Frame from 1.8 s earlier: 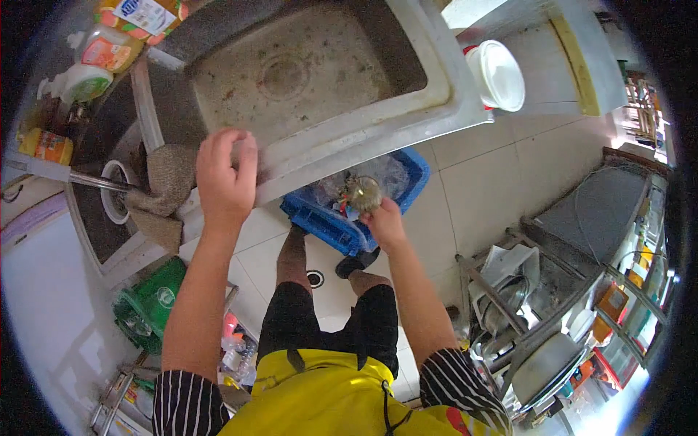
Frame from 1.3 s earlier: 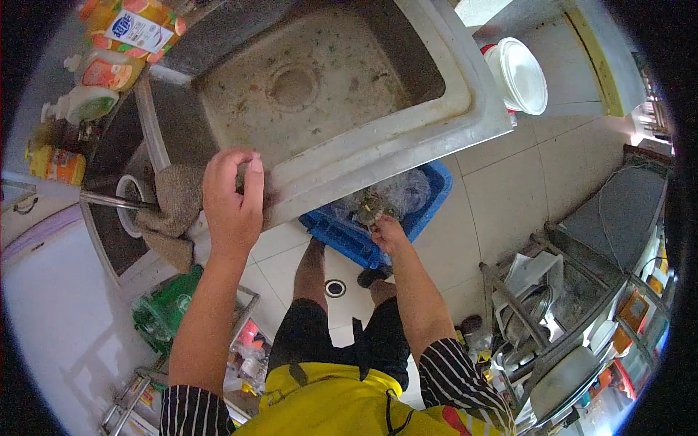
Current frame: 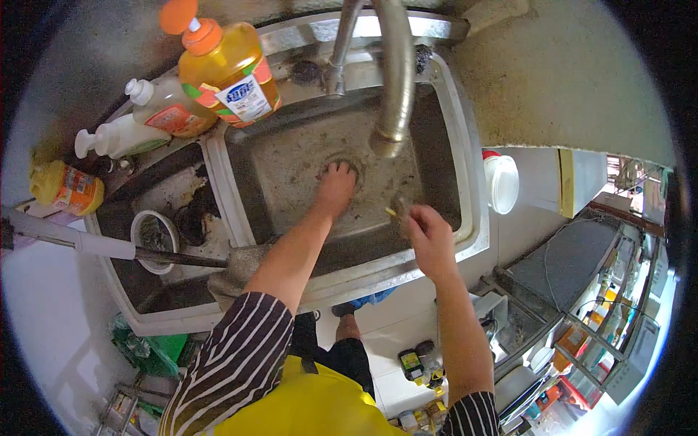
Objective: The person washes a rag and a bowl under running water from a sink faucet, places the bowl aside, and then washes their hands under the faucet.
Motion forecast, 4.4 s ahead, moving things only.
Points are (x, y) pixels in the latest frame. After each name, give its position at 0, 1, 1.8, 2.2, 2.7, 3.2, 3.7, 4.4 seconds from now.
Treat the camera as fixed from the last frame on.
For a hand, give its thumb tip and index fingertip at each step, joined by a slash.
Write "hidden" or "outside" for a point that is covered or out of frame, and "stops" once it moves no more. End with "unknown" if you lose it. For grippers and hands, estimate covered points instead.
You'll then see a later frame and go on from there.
round metal sink strainer: (401, 215) (343, 173) stops
left hand: (347, 184)/(347, 176) (336, 222)/(337, 214) (338, 223)/(339, 213) (338, 220)/(338, 210) (337, 221)/(336, 218) (336, 230)/(336, 220) (327, 256)/(320, 245) (328, 252)/(319, 241)
right hand: (411, 221)/(410, 213) (350, 181)/(352, 177) (347, 183)/(353, 177) (347, 183)/(353, 178) (371, 195)/(376, 186) (407, 223)/(411, 220) (403, 224)/(406, 219) (401, 223)/(403, 218)

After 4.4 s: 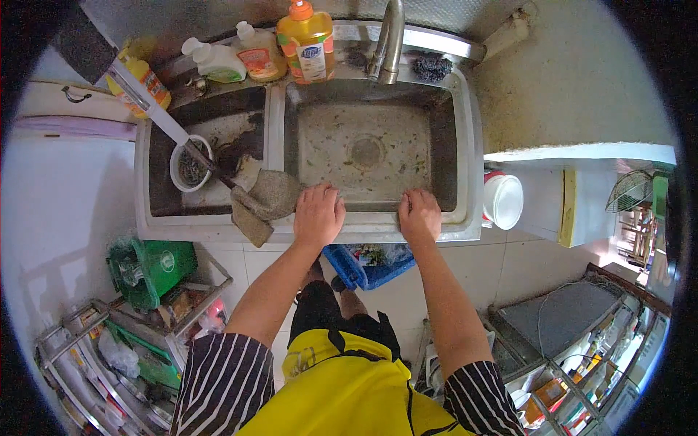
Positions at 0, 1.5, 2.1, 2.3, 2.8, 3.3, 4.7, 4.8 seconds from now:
left hand: (338, 203)/(334, 192) (337, 202)/(333, 189) (336, 202)/(332, 189) (337, 202)/(334, 188) (336, 201)/(333, 188) (337, 202)/(333, 186) (333, 218)/(329, 190) (333, 218)/(329, 190)

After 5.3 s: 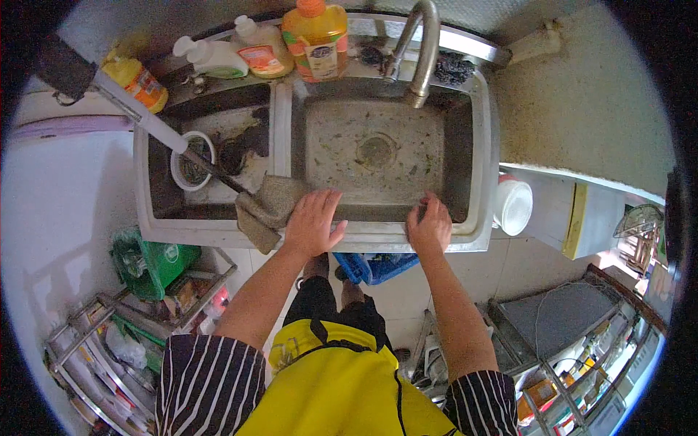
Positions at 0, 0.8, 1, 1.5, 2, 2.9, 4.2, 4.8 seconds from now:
white plastic bowl: (193, 161) (193, 161) (193, 161) (193, 161) (193, 161) (200, 156) (275, 172) (348, 142)
zigzag striped rag: (194, 166) (194, 166) (194, 166) (194, 166) (194, 166) (201, 156) (276, 168) (348, 140)
left hand: (342, 221)/(337, 193) (345, 221)/(339, 190) (345, 222)/(339, 199) (346, 220)/(339, 194) (342, 224)/(337, 212) (198, 179)/(201, 177) (258, 214)/(258, 203) (329, 169)/(329, 161)
right hand: (417, 208)/(426, 193) (418, 206)/(420, 203) (419, 206)/(422, 203) (421, 206)/(429, 192) (425, 206)/(430, 197) (431, 211)/(437, 203) (417, 208)/(419, 200) (376, 155)/(381, 155)

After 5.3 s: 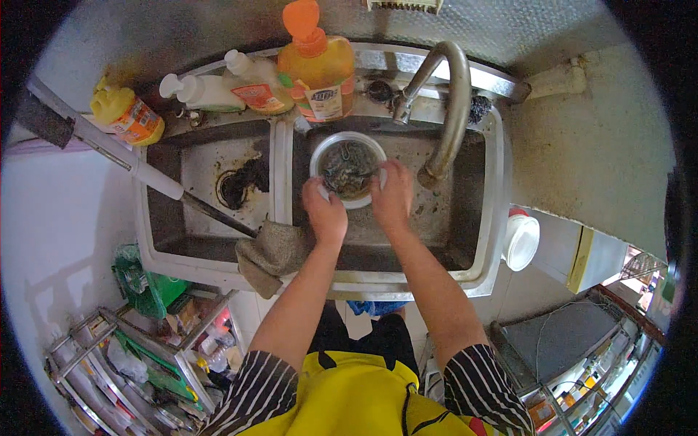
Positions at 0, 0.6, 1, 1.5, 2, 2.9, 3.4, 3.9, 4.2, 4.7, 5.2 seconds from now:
zigzag striped rag: (348, 168) (362, 165) (361, 164) (355, 166) (363, 174) (355, 173) (377, 216) (402, 212) (401, 224) (419, 218) (393, 222)
left hand: (334, 190)/(320, 176) (344, 160)/(347, 163) (343, 161)/(340, 163) (348, 165)/(337, 163) (352, 164)/(346, 168) (347, 167)/(337, 165) (367, 169)/(379, 174) (369, 186)/(371, 192) (366, 197)/(356, 188) (346, 179)/(352, 177) (349, 188)/(392, 181)
right hand: (376, 180)/(388, 167) (355, 159)/(363, 159) (353, 169)/(361, 163) (359, 168)/(369, 160) (365, 163)/(374, 162) (355, 170)/(361, 166) (378, 173)/(383, 180) (433, 199)/(437, 187) (445, 222)/(451, 205) (475, 202)/(463, 193) (428, 186)/(428, 174)

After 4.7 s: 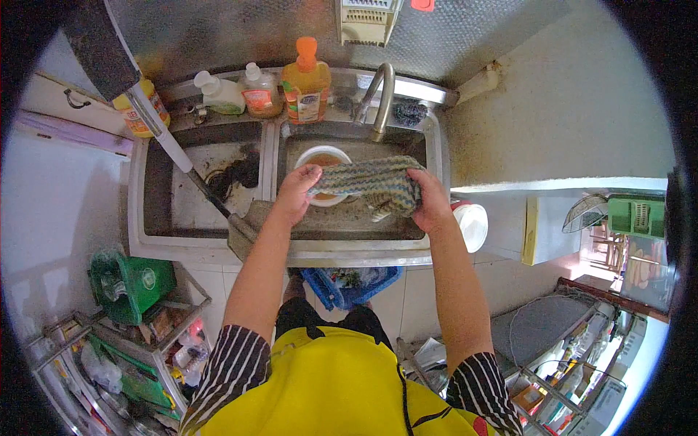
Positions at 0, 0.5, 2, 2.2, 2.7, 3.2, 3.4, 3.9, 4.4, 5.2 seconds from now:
white plastic bowl: (323, 174) (323, 174) (344, 166) (351, 152) (348, 157) (332, 166) (319, 168) (310, 168) stops
zigzag striped rag: (369, 182) (351, 190) (286, 220) (287, 222) (295, 227) (290, 230) (290, 229) (330, 192) (348, 176) (344, 201)
left hand: (314, 164)/(318, 167) (317, 171)/(348, 165) (251, 207)/(277, 200) (252, 210)/(278, 203) (260, 211)/(286, 204) (256, 217)/(281, 209) (256, 217)/(281, 209) (295, 176)/(320, 170) (316, 157)/(342, 155) (328, 169)/(348, 176)
right hand: (409, 169)/(400, 166) (374, 165)/(375, 160) (373, 176)/(378, 178) (383, 174)/(389, 170) (403, 176)/(407, 174) (367, 181)/(367, 183) (343, 185)/(342, 189) (373, 118)/(366, 118) (368, 127)/(364, 125) (339, 175)/(343, 177)

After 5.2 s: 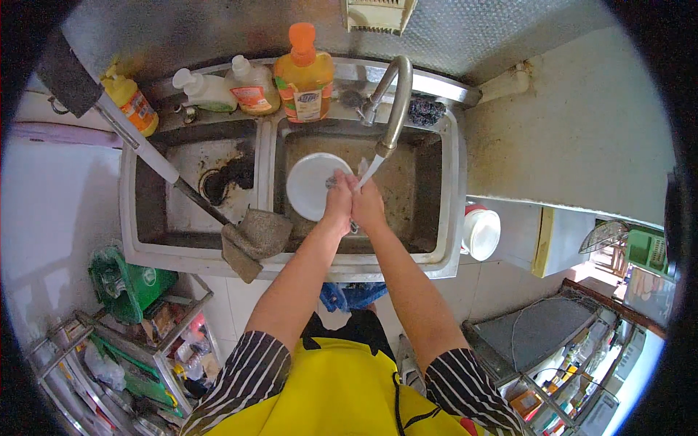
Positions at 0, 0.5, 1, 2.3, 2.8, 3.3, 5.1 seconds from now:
zigzag striped rag: (353, 207) (355, 190) (358, 209) (350, 190) (357, 179) (357, 190) (338, 198)
left hand: (337, 171)/(358, 179) (337, 176)/(341, 175) (350, 172)/(363, 181) (340, 175)/(345, 176) (340, 165)/(357, 170) (341, 172)/(351, 170) (329, 179)/(338, 180)
right hand: (348, 178)/(353, 179) (382, 170)/(373, 169) (361, 172)/(362, 178) (383, 168)/(379, 167) (352, 176)/(360, 173) (372, 144)/(375, 148) (374, 163)/(368, 165)

